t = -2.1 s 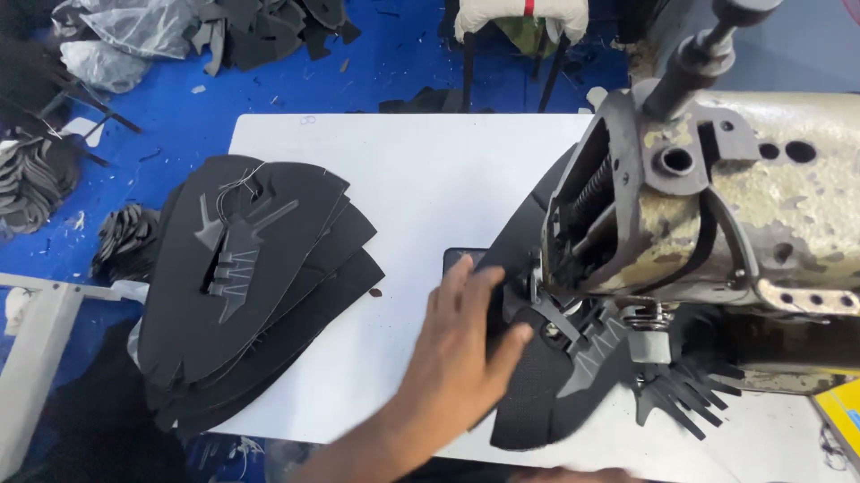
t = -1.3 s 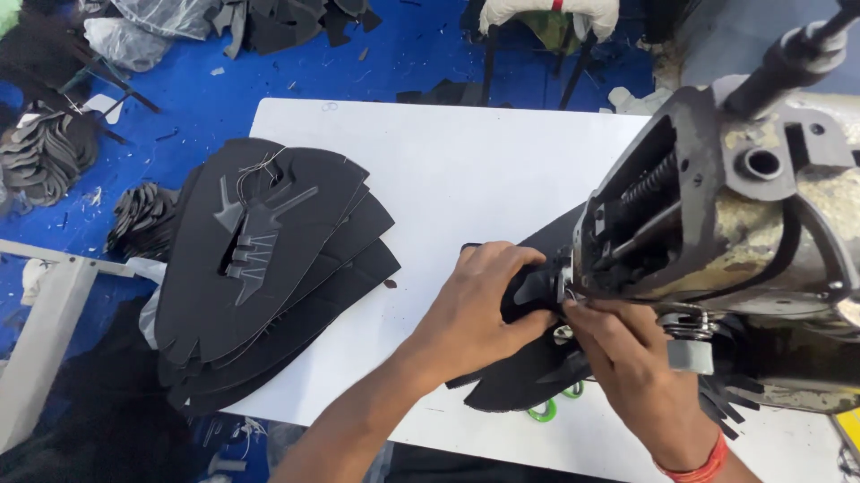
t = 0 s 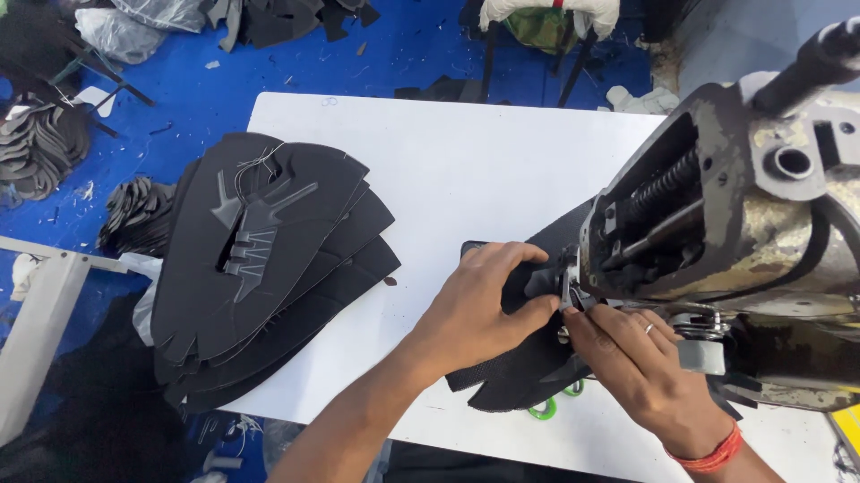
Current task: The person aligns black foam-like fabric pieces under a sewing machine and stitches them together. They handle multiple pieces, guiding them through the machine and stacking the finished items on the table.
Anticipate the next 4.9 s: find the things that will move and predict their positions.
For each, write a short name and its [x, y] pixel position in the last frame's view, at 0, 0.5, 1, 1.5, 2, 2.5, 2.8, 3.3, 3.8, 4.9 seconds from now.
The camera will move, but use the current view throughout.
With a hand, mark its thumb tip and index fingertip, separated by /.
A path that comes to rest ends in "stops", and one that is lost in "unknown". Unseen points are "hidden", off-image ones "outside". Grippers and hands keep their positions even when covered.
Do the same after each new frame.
black shoe upper with grey trim: [540, 325] [538, 324] [552, 330] [546, 304] [547, 292] [548, 286] [538, 305] [564, 275] [558, 287] [543, 277]
left hand: [553, 309]/[542, 259] [562, 309]/[538, 261] [569, 323]/[536, 263] [564, 319]/[543, 256] [561, 317]/[555, 244] [562, 315]/[565, 236] [557, 279]/[549, 218] [560, 309]/[534, 315] [542, 309]/[526, 290] [538, 314]/[538, 280]
right hand: [586, 341]/[574, 309] [597, 356]/[573, 315] [604, 327]/[599, 295] [599, 325]/[594, 292] [604, 319]/[600, 292] [601, 335]/[599, 306] [554, 393]/[537, 387] [668, 344]/[673, 317] [639, 351]/[584, 305] [667, 348]/[697, 316]

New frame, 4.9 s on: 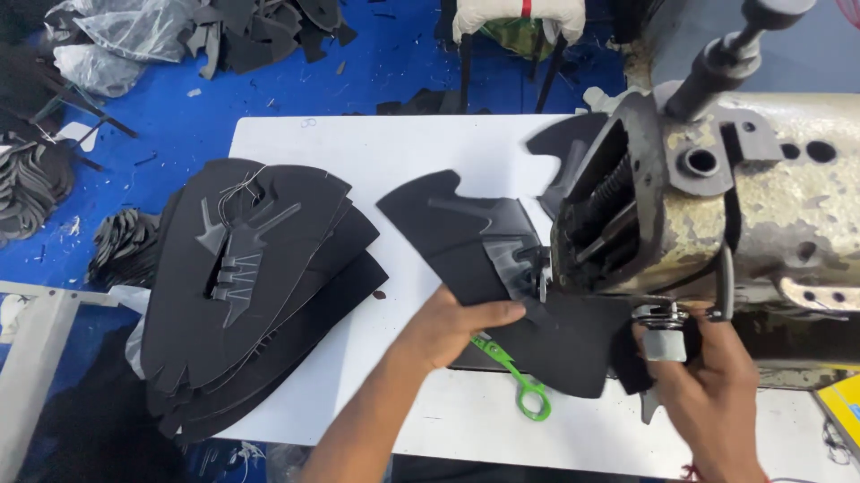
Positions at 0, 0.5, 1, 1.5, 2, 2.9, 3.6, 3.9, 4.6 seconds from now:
black shoe upper with grey trim: [527, 275] [516, 273] [514, 268] [541, 256] [545, 254] [543, 243] [481, 216] [492, 230] [492, 230]
left hand: [518, 310]/[519, 278] [550, 323]/[547, 319] [551, 317]/[546, 313] [536, 297]/[508, 235] [543, 306]/[526, 235] [545, 306]/[538, 227] [504, 294]/[487, 239] [464, 371]/[466, 359] [474, 382]/[468, 376]
right hand: [646, 336]/[672, 304] [653, 305]/[659, 294] [651, 310]/[647, 297] [628, 350]/[628, 330] [621, 360]/[626, 325] [591, 370]/[606, 331] [645, 299]/[660, 285] [595, 396]/[590, 382] [578, 412]/[580, 400]

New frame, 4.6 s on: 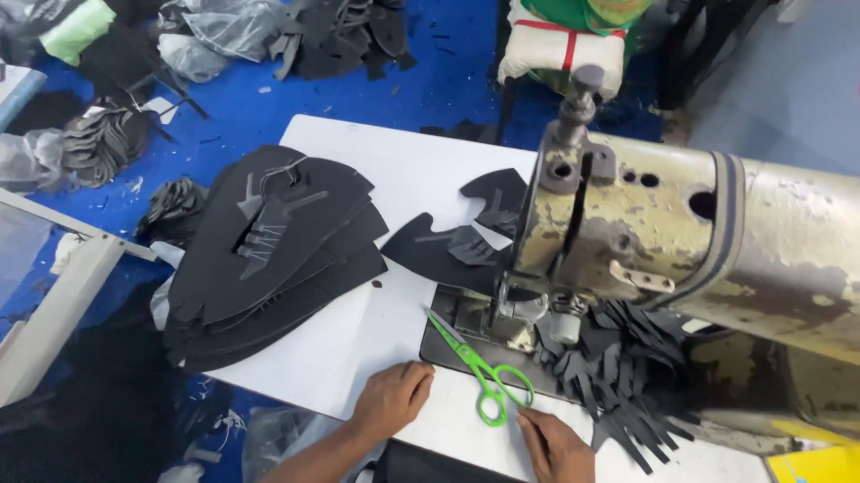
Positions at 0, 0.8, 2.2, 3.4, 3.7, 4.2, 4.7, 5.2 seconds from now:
black shoe upper with grey trim: [266, 231] [266, 231] [122, 243] [496, 446] [495, 453] [507, 447] stops
grey pronged overlay piece: hidden hidden [542, 444] [461, 478] [463, 471] [468, 465] [471, 463] [474, 460]
left hand: [428, 379]/[424, 373] [431, 411]/[431, 397] [103, 243]/[95, 225] [466, 459]/[456, 447] [457, 450]/[440, 447] [458, 440]/[440, 436] stops
right hand: [521, 422]/[525, 411] [647, 297]/[644, 296] [562, 437]/[565, 423] outside/[513, 459] [548, 474]/[560, 456] [562, 466]/[553, 436] [570, 463]/[559, 434] [570, 461]/[558, 434]

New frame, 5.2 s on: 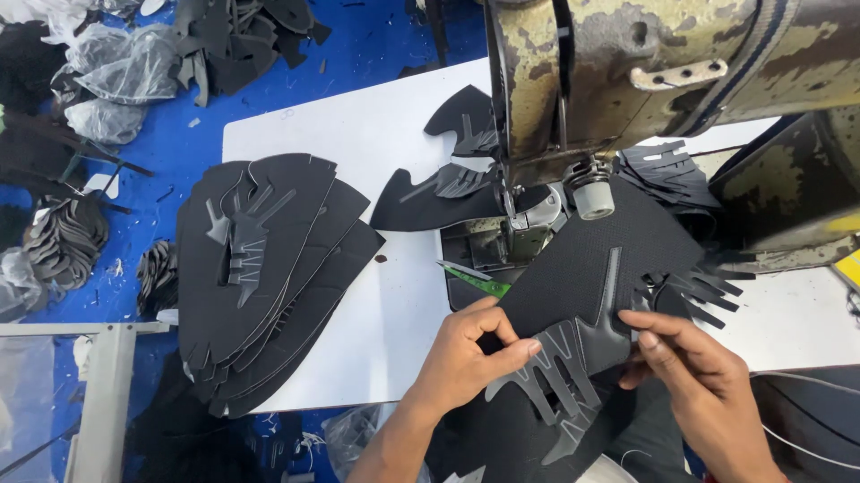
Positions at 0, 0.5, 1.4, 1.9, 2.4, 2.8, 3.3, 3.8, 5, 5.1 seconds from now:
black shoe upper with grey trim: [580, 345] [580, 343] [518, 352] [475, 358] [483, 350] [489, 336] [491, 335] [486, 344] [494, 333] [494, 334]
grey pronged overlay piece: [551, 372] [554, 378] [487, 389] [455, 384] [461, 376] [467, 367] [469, 367] [464, 377] [473, 364] [473, 365]
left hand: [533, 350]/[513, 355] [535, 368]/[512, 366] [447, 371]/[434, 373] [435, 355]/[424, 350] [442, 350]/[428, 347] [447, 348]/[431, 346] [452, 350]/[433, 349] [455, 353]/[436, 354] stops
right hand: [648, 341]/[626, 321] [704, 342]/[685, 322] [556, 408]/[570, 384] [487, 397]/[518, 391] [496, 374]/[536, 371] [503, 371]/[526, 358] [504, 369]/[530, 359] [487, 388]/[501, 358] [507, 368]/[512, 328] [506, 370]/[515, 333]

